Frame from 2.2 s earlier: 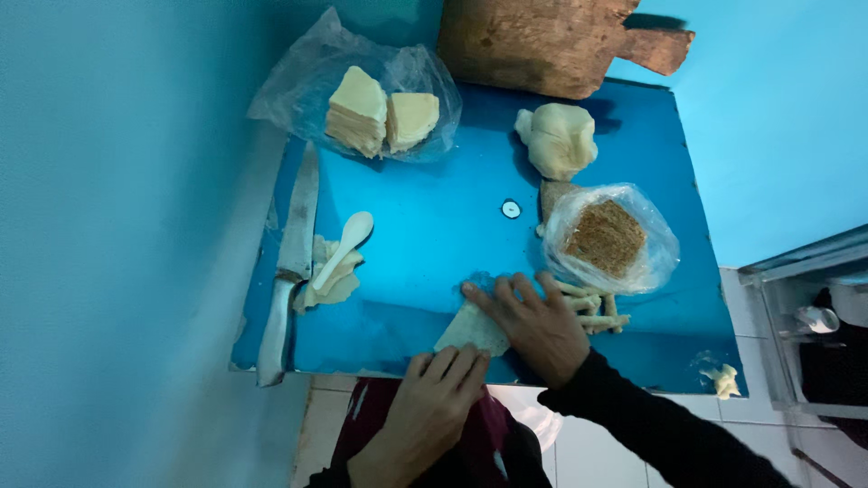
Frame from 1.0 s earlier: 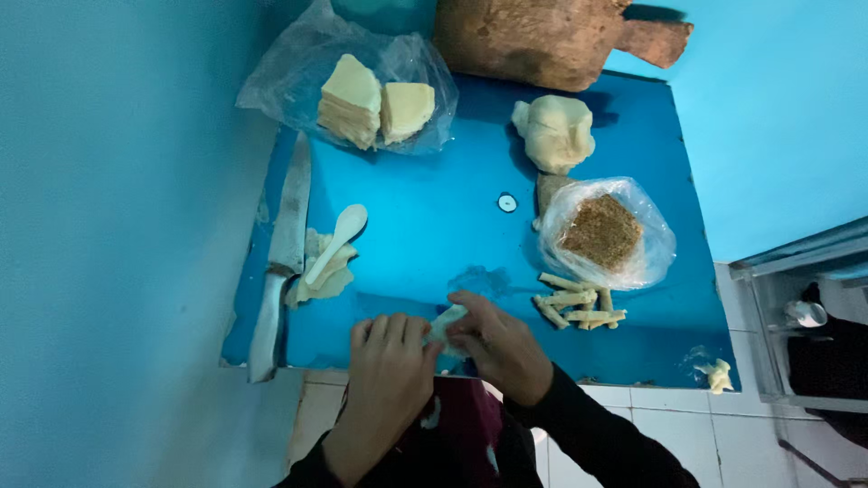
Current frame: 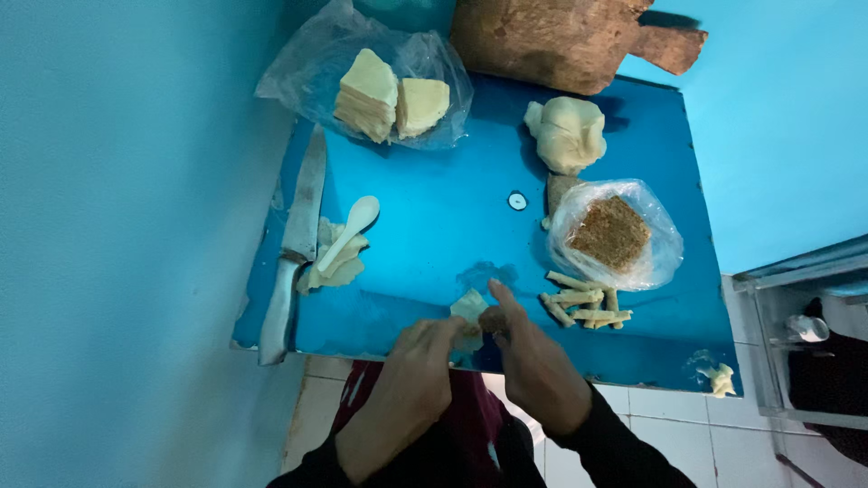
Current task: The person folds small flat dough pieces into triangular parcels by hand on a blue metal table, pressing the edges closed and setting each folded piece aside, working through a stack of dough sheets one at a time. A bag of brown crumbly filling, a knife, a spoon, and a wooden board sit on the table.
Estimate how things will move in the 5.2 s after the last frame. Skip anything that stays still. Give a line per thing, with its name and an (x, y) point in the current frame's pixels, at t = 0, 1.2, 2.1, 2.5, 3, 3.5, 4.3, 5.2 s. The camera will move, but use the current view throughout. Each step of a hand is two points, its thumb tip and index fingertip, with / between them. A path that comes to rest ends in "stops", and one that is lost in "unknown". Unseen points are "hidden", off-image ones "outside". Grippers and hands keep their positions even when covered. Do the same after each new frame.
thin dough sheet: (469, 317) (471, 312) (468, 305) (468, 287) hidden hidden hidden hidden
small stack of dough sheets: (422, 103) (422, 103) (422, 103) (422, 103) (422, 103) (422, 103) (413, 107) (450, 282)
left hand: (444, 354)/(461, 330) (454, 324)/(454, 324) (438, 316)/(443, 311) (471, 322)/(455, 263) (347, 193)/(345, 175) (379, 84)/(374, 98) (405, 94)/(396, 56) (412, 274)/(457, 271)
right hand: (501, 340)/(499, 281) (483, 327)/(487, 272) (492, 327)/(480, 288) (496, 324)/(489, 275) (574, 288)/(586, 248) (613, 303)/(607, 257) (387, 91)/(418, 38) (457, 312)/(478, 252)

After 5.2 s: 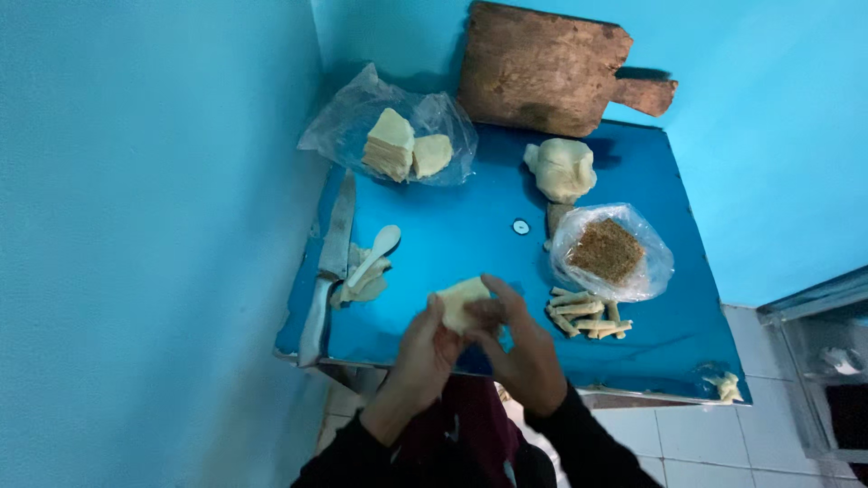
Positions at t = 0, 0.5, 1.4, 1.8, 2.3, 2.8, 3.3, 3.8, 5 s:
small stack of dough sheets: (464, 304) (460, 337) (410, 325) (395, 318) stops
thin dough sheet: hidden hidden (586, 287) (495, 332) (497, 339) (491, 338) (492, 339) (483, 339) (495, 336)
left hand: (429, 297)/(470, 295) (462, 352)/(475, 331) (405, 322)/(385, 296) (478, 375)/(488, 350) (475, 380)/(484, 357) (459, 367)/(470, 345) (470, 352)/(457, 347) (468, 349)/(458, 351) (475, 363)/(486, 350)
right hand: (471, 331)/(489, 274) (482, 357)/(494, 317) (570, 305)/(590, 278) (540, 340)/(514, 306) (520, 330)/(488, 304) (607, 261)/(607, 235) (603, 255)/(622, 225) (491, 352)/(487, 313) (516, 366)/(511, 307)

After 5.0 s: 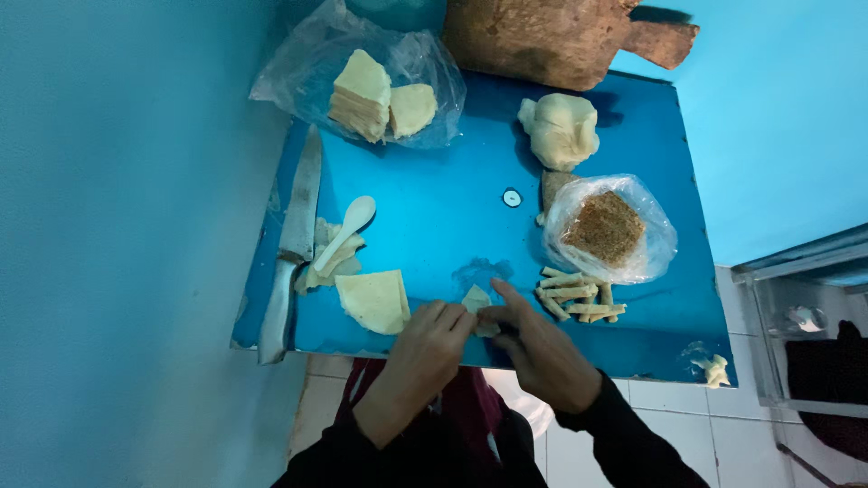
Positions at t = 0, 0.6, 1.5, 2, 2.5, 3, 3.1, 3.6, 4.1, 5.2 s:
thin dough sheet: (479, 310) (475, 303) (475, 305) (472, 287) hidden hidden hidden hidden hidden hidden
thin dough sheet: hidden hidden hidden hidden hidden hidden hidden hidden (427, 276) (482, 320)
left hand: (458, 337)/(469, 324) (454, 323)/(465, 315) (446, 325)/(453, 315) (480, 316)/(457, 264) (354, 313)/(333, 276) (343, 288)/(345, 265) (346, 288)/(348, 262) (383, 306)/(360, 265) (377, 299)/(360, 268) (463, 358)/(469, 338)
right hand: (500, 341)/(497, 281) (491, 319)/(486, 270) (491, 331)/(483, 280) (492, 317)/(485, 271) (605, 305)/(619, 272) (367, 332)/(367, 285) (379, 312)/(382, 273) (401, 290)/(404, 257) (440, 263)/(448, 231) (499, 308)/(465, 286)

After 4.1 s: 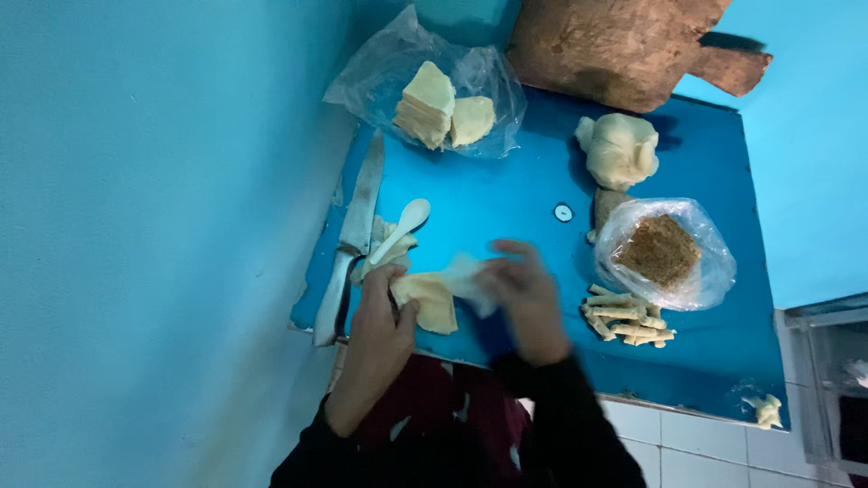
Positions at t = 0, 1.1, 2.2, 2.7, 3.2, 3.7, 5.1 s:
thin dough sheet: (468, 282) (518, 332) (514, 330) (509, 329) (500, 327) (506, 329) (519, 330)
left hand: (417, 300)/(404, 268) (495, 368)/(503, 348) (494, 390)/(514, 352) (484, 373)/(494, 347) (485, 332)/(470, 323) (487, 327)/(475, 327) (485, 342)/(499, 333)
right hand: (482, 270)/(493, 240) (537, 322)/(503, 296) (664, 263)/(670, 222) (620, 255)/(644, 215) (505, 326)/(518, 280) (531, 345)/(525, 299) (549, 343)/(554, 291)

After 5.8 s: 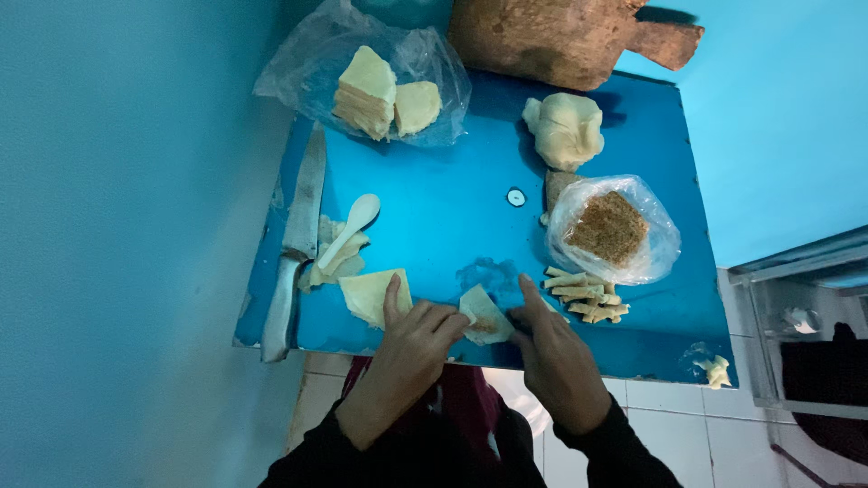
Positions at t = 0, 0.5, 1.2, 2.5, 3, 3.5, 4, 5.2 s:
thin dough sheet: (484, 317) (484, 316) (483, 316) (477, 313) (476, 314) (476, 306) (473, 303) (473, 296)
left hand: (458, 334)/(464, 323) (456, 331)/(465, 323) (461, 333)/(465, 323) (461, 329)/(464, 325) (464, 330)/(461, 328) (457, 309)/(462, 309) (452, 311)/(461, 310) (448, 318)/(447, 309)
right hand: (519, 336)/(522, 278) (515, 328)/(523, 268) (510, 328)/(509, 275) (496, 326)/(489, 291) (498, 328)/(483, 294) (485, 319)/(482, 273) (486, 323)/(486, 293) (492, 316)/(483, 281)

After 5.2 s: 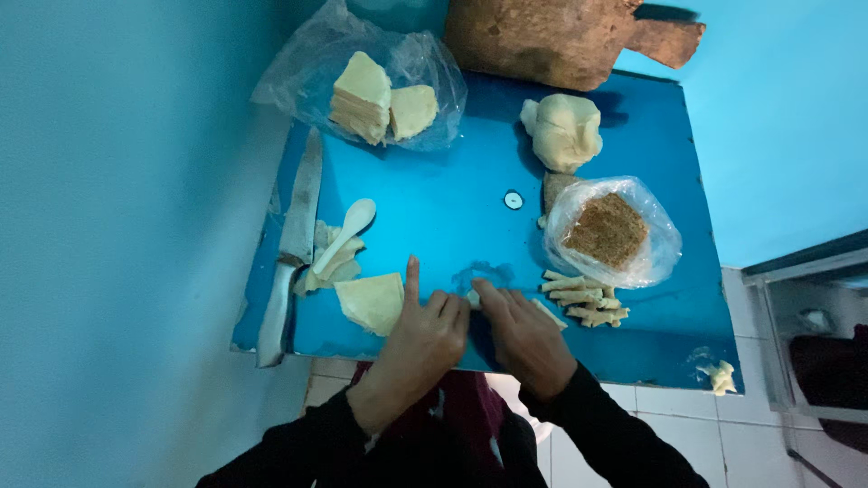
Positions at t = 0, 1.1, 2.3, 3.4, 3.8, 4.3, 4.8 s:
left hand: (449, 322)/(448, 313) (368, 306)/(356, 272) (371, 306)/(365, 276) (453, 351)/(464, 323) (448, 360)/(451, 338) (448, 364)/(453, 340) (454, 369)/(458, 344)
right hand: (493, 319)/(483, 284) (611, 307)/(617, 269) (390, 312)/(388, 278) (550, 336)/(545, 297) (700, 415)/(696, 368) (715, 429)/(711, 391) (580, 337)/(535, 309)

